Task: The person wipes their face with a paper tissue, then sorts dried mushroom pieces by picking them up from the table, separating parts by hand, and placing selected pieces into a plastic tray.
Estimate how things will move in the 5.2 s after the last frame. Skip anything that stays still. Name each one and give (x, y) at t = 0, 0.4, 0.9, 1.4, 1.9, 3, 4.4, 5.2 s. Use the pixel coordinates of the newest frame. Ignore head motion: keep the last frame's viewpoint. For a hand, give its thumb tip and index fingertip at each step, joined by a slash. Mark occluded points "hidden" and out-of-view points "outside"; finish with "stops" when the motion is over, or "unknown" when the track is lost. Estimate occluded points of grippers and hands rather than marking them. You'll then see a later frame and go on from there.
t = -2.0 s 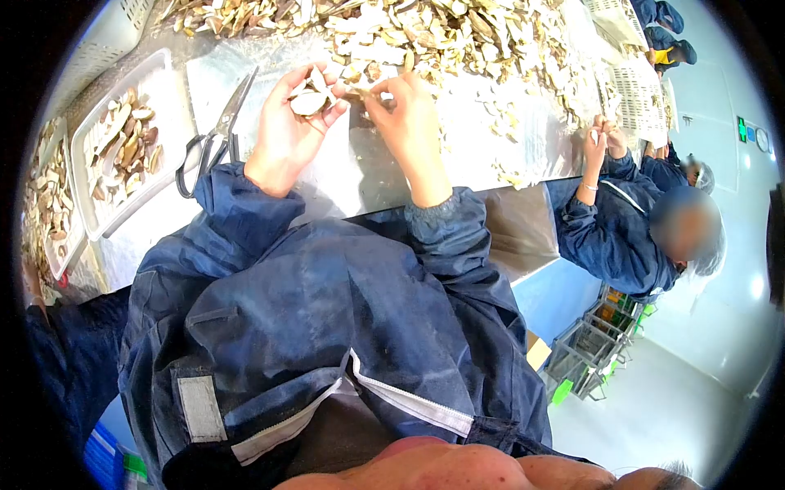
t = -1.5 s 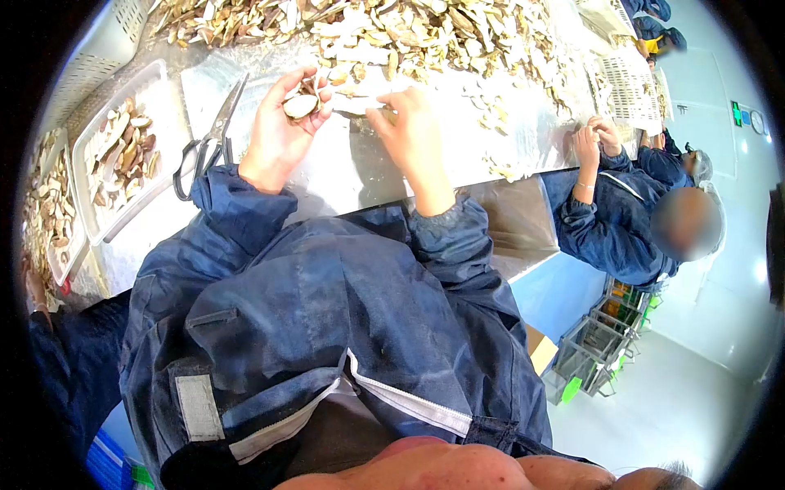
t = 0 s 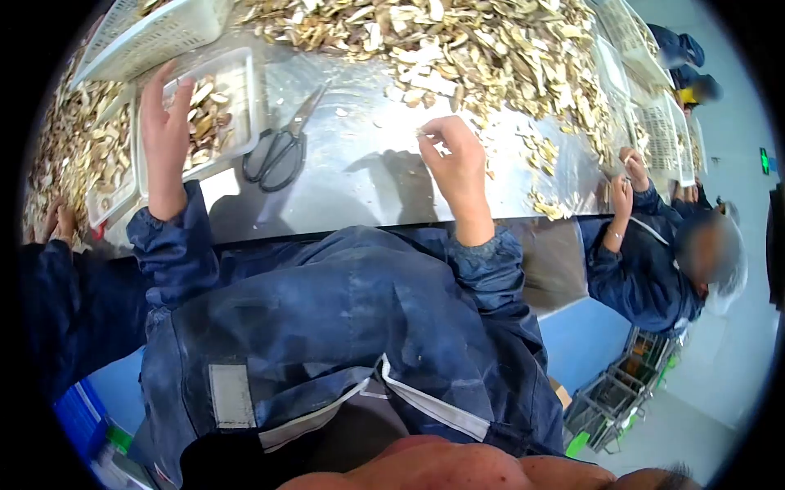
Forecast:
thin pale mushroom slice: (424, 134) (416, 141) (407, 126) (404, 125) hidden hidden hidden hidden
small bunch of dried mushroom slices: hidden hidden hidden (437, 117) (409, 119) (378, 115) (364, 116) (384, 125)
left hand: (183, 81)/(175, 64) (411, 137)/(411, 151) (410, 134)/(410, 129) (397, 126)/(403, 120) (403, 119)/(414, 118) (377, 99)/(392, 108) (357, 88)/(379, 95) (374, 94)/(401, 107)
right hand: (425, 138)/(431, 132) (431, 142)/(436, 133) (438, 115)/(446, 114) (432, 126)/(444, 121) (410, 131)/(420, 115) (432, 89)/(435, 74) (414, 125)/(420, 120) (414, 100)/(416, 97)

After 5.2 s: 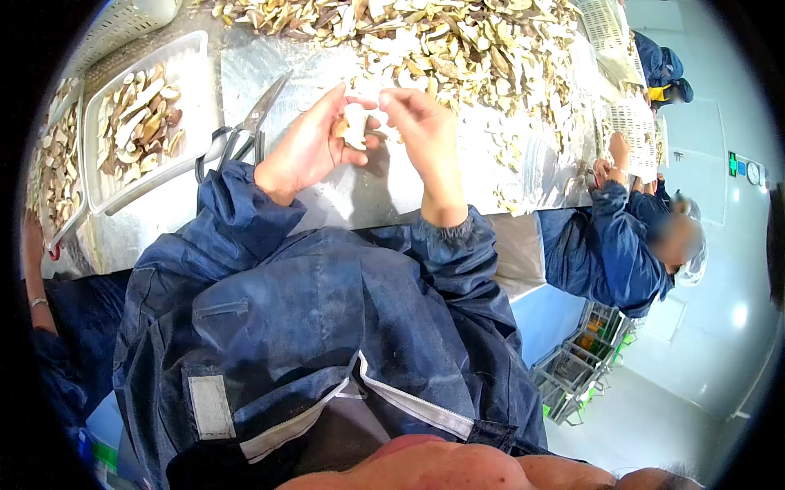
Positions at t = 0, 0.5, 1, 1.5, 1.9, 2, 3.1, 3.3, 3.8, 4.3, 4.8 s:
black-handled scissors: (247, 126) (247, 126) (247, 126) (241, 138) (331, 126) (332, 123) (354, 130) (353, 135) (343, 164) stops
small bunch of dried mushroom slices: (353, 126) (351, 128) (324, 98) (257, 68) (287, 69) (286, 69) (316, 90) (315, 93) (291, 74) hidden hidden
left hand: (344, 90)/(373, 105) (357, 106)/(372, 110) (336, 78)/(338, 80) (280, 63)/(282, 61) (298, 58)/(302, 59) (296, 58)/(298, 59) (321, 77)/(325, 78) (324, 77)/(327, 78) (299, 65)/(303, 60) (160, 87)/(145, 63) (331, 77)/(333, 56)
right hand: (389, 100)/(390, 95) (414, 102)/(423, 90) (388, 99)/(385, 97) (280, 160)/(264, 134) (305, 150)/(328, 134) (306, 150)/(330, 130) (331, 160)/(355, 133) (335, 149)/(356, 133) (345, 180)/(363, 160) (413, 65)/(420, 61) (404, 55)/(413, 48)

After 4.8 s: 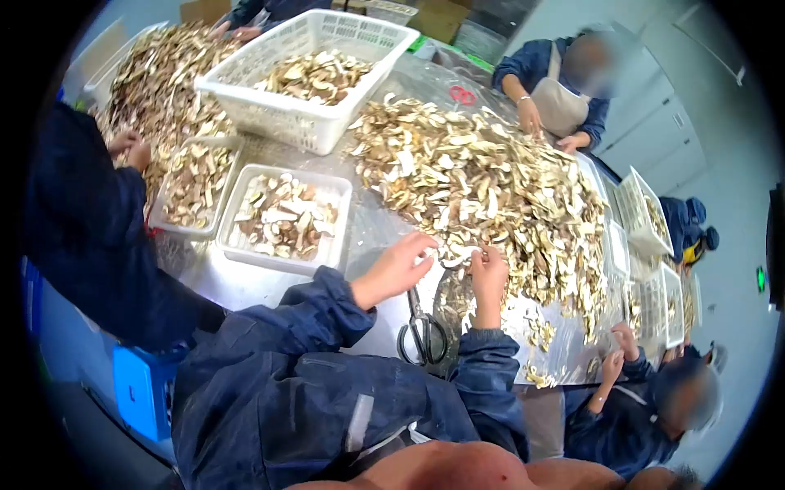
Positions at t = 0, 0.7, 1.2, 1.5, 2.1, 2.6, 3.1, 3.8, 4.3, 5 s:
black-handled scissors: (417, 316) (417, 316) (418, 321) (417, 315) (444, 315) (438, 315) (432, 324) (425, 324) stops
bunch of white and brown mushroom slices: (456, 256) (430, 275) (415, 253) (422, 253) (427, 275) (426, 278) (413, 262) (404, 258) (410, 274) (400, 270)
left hand: (432, 260)/(436, 247) (430, 281)/(435, 261) (420, 253)/(420, 255) (420, 255)/(422, 257) (431, 272)/(430, 278) (428, 274)/(429, 281) (414, 254)/(420, 260) (403, 242)/(413, 247) (414, 251)/(423, 264) (409, 249)/(416, 250)
right hand: (476, 253)/(482, 248) (447, 263)/(447, 259) (416, 339)/(428, 319) (420, 339)/(433, 316) (424, 324)/(444, 310) (426, 322)/(441, 315) (428, 331)/(444, 324) (429, 280)/(434, 275) (440, 265)/(452, 258) (455, 277)/(460, 280)

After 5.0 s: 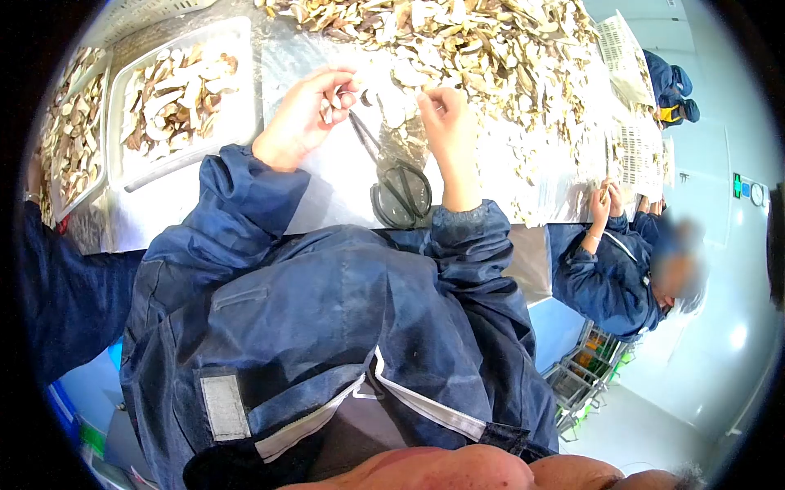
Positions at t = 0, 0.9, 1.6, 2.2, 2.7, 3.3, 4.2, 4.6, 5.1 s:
bunch of white and brown mushroom slices: (336, 103) (334, 102) (346, 115) (347, 105) (345, 100) (362, 125) (355, 120) (358, 122) (359, 126)
left hand: (344, 71)/(355, 71) (329, 61)/(353, 73) (360, 83)/(373, 86) (347, 72)/(366, 79) (342, 62)/(366, 72) (389, 103)/(394, 104) (376, 93)/(387, 97) (379, 94)/(383, 100) (384, 102)/(388, 108)
right hand: (417, 99)/(425, 102) (383, 108)/(396, 99) (406, 86)/(411, 84) (401, 81)/(415, 78) (397, 95)/(405, 93) (407, 105)/(402, 102) (430, 109)/(431, 102) (420, 110)/(419, 115) (432, 101)/(435, 108)

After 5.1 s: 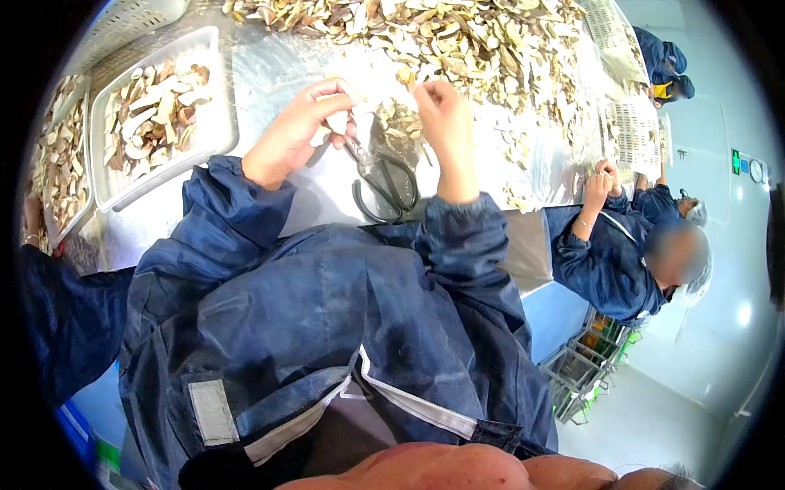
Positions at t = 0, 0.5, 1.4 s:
bunch of white and brown mushroom slices: (331, 124) (325, 111) (314, 102)
left hand: (354, 96)/(360, 102) (330, 74)/(348, 79) (312, 64)/(330, 70)
right hand: (408, 89)/(413, 96) (388, 83)/(390, 89) (372, 114)/(376, 108)

